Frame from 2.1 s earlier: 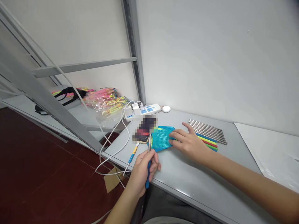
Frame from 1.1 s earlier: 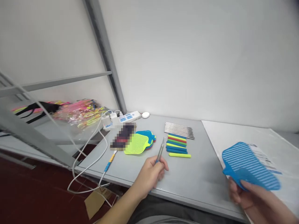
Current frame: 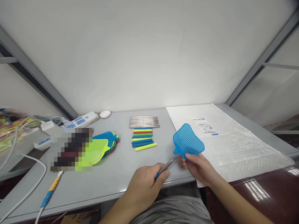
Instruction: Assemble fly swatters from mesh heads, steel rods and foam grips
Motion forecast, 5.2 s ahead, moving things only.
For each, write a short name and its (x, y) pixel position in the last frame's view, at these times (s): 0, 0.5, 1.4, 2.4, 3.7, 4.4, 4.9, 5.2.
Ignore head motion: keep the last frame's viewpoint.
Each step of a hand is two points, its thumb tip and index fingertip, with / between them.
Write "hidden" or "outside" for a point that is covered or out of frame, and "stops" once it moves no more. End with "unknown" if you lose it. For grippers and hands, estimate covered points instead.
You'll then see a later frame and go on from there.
blue mesh swatter head: (188, 141) (189, 140) hidden (193, 146) (198, 143) (186, 147) (183, 153) (184, 151)
telescopic steel rod with blue grip: (160, 172) (158, 170) (154, 174) (151, 180) (146, 202) (148, 196) (144, 205) (142, 205)
left hand: (168, 170)/(166, 181) (164, 168)/(165, 182) (163, 173)/(168, 184) (160, 179)/(154, 192) (164, 182)/(161, 202) (165, 175)/(166, 195) (166, 176)/(165, 199) (165, 176)/(164, 199)

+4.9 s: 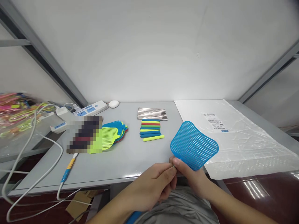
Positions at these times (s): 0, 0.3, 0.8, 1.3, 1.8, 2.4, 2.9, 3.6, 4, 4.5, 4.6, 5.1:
blue mesh swatter head: (194, 146) (194, 144) (193, 144) (198, 144) (208, 135) (234, 127) (255, 123) (274, 119) (282, 118) outside outside hidden
telescopic steel rod with blue grip: (154, 190) (152, 189) (153, 189) (155, 181) (165, 166) (171, 156) (170, 149) (173, 150) (174, 148) (190, 153) (194, 150) (200, 145)
left hand: (177, 165)/(174, 186) (175, 165)/(173, 186) (175, 164)/(173, 185) (175, 163)/(172, 182) (171, 162)/(166, 177) (165, 160)/(159, 169) (157, 153)/(149, 159) (157, 154)/(153, 156) (158, 154)/(150, 160) (168, 160)/(156, 163) (164, 157)/(152, 161) (144, 151)/(131, 155)
right hand: (174, 158)/(177, 170) (181, 155)/(182, 166) (177, 156)/(181, 166) (174, 155)/(176, 164) (174, 151)/(177, 161) (187, 142)/(187, 153) (201, 134)/(203, 154) (207, 133)/(205, 150) (208, 132)/(206, 149) (193, 140)/(201, 158) (204, 136)/(210, 154) (236, 129)/(242, 151)

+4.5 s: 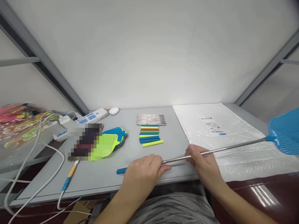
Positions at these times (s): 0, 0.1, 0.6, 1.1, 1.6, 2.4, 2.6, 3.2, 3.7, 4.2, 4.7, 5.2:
blue mesh swatter head: (287, 133) (289, 128) hidden hidden hidden (258, 143) (249, 137) (260, 135) (257, 135) (248, 133) (239, 131) (249, 136)
telescopic steel rod with blue grip: (187, 157) (190, 154) (195, 149) (192, 148) (186, 146) (154, 162) (154, 162) (171, 154) (175, 154) (166, 153) (156, 157) (168, 154)
left hand: (166, 165)/(155, 168) (162, 162)/(151, 167) (143, 157)/(131, 161) (112, 157)/(108, 162) (82, 154)/(88, 157) unknown
right hand: (190, 145)/(198, 162) (199, 140)/(206, 157) (228, 132)/(235, 154) (244, 128)/(253, 150) (228, 129)/(232, 146) (189, 144)/(184, 153) (184, 146)/(182, 153) (183, 146)/(179, 150) (182, 148)/(177, 151) (184, 147)/(180, 147) (183, 146)/(181, 147) (183, 148)/(181, 149)

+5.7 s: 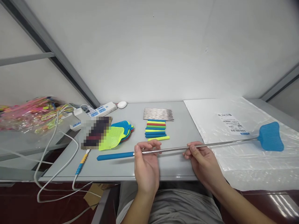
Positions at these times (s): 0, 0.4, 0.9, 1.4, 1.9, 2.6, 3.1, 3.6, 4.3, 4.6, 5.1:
blue mesh swatter head: (271, 137) (275, 139) (276, 138) (266, 131) (261, 132) (255, 133) (250, 139) (230, 137) (226, 134) (220, 136) (220, 137)
telescopic steel rod with blue grip: (178, 148) (183, 147) (180, 147) (171, 148) (166, 148) (175, 147) (166, 149) (153, 149) (150, 148) (155, 147) (160, 145)
left hand: (137, 147)/(150, 149) (111, 149)/(125, 149) (102, 149)/(115, 150) (91, 157)/(104, 158) (86, 158)/(101, 158) (118, 151)/(133, 153) (107, 150)/(119, 151) (92, 155)/(104, 154) (93, 152)/(104, 154) (115, 147)/(126, 149) (128, 143)/(139, 145)
right hand: (191, 146)/(189, 147) (193, 145)/(190, 145) (201, 141)/(194, 143) (208, 138)/(200, 139) (204, 138)/(199, 140) (201, 140)/(194, 142) (202, 140)/(194, 139) (207, 137)/(195, 135) (212, 136)/(211, 134) (205, 137)/(204, 135) (205, 138)/(203, 137)

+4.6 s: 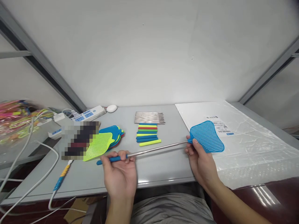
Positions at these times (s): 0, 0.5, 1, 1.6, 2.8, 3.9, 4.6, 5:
blue mesh swatter head: (206, 137) (206, 138) (201, 144) (199, 138) (185, 111) (188, 115) (179, 115) (178, 112)
telescopic steel rod with blue grip: (146, 152) (150, 150) (157, 150) (160, 155) (175, 136) (193, 138) (192, 138) (194, 134)
left hand: (103, 155)/(115, 156) (117, 150)/(129, 150) (139, 145)/(150, 148) (148, 162)/(147, 159) (174, 147)/(180, 140) (194, 143)/(193, 143) (192, 142)/(193, 141) (192, 140)/(196, 133)
right hand: (194, 139)/(193, 137) (193, 140)/(192, 139) (184, 147)/(181, 148) (187, 142)/(186, 141) (185, 164)/(176, 154) (202, 145)/(193, 136) (196, 145)/(196, 143) (202, 140)/(197, 145)

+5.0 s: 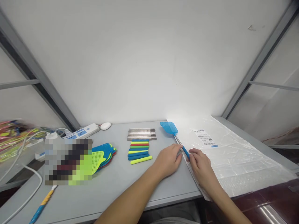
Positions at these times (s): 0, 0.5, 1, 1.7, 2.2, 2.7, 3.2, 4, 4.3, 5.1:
bare steel rod: (142, 129) (142, 129) (142, 129) (142, 129) (143, 129) (143, 124) (150, 137) (166, 171) (164, 170) (163, 166)
neon yellow foam grip: (142, 160) (142, 160) (142, 160) (142, 160) (142, 160) (142, 160) (141, 161) (144, 170) (141, 169) (141, 168)
left hand: (181, 155)/(184, 148) (182, 158)/(187, 150) (182, 160)/(186, 150) (132, 171)/(137, 169) (133, 172)/(136, 171) (132, 171)/(137, 166) (132, 170)/(136, 170) (138, 173)/(142, 168) (134, 169)/(138, 168) (131, 169)/(137, 169)
right hand: (191, 155)/(187, 160) (187, 158)/(188, 156) (186, 161)/(186, 154) (143, 128)/(144, 130) (139, 129)/(141, 130) (143, 125)/(143, 125) unknown

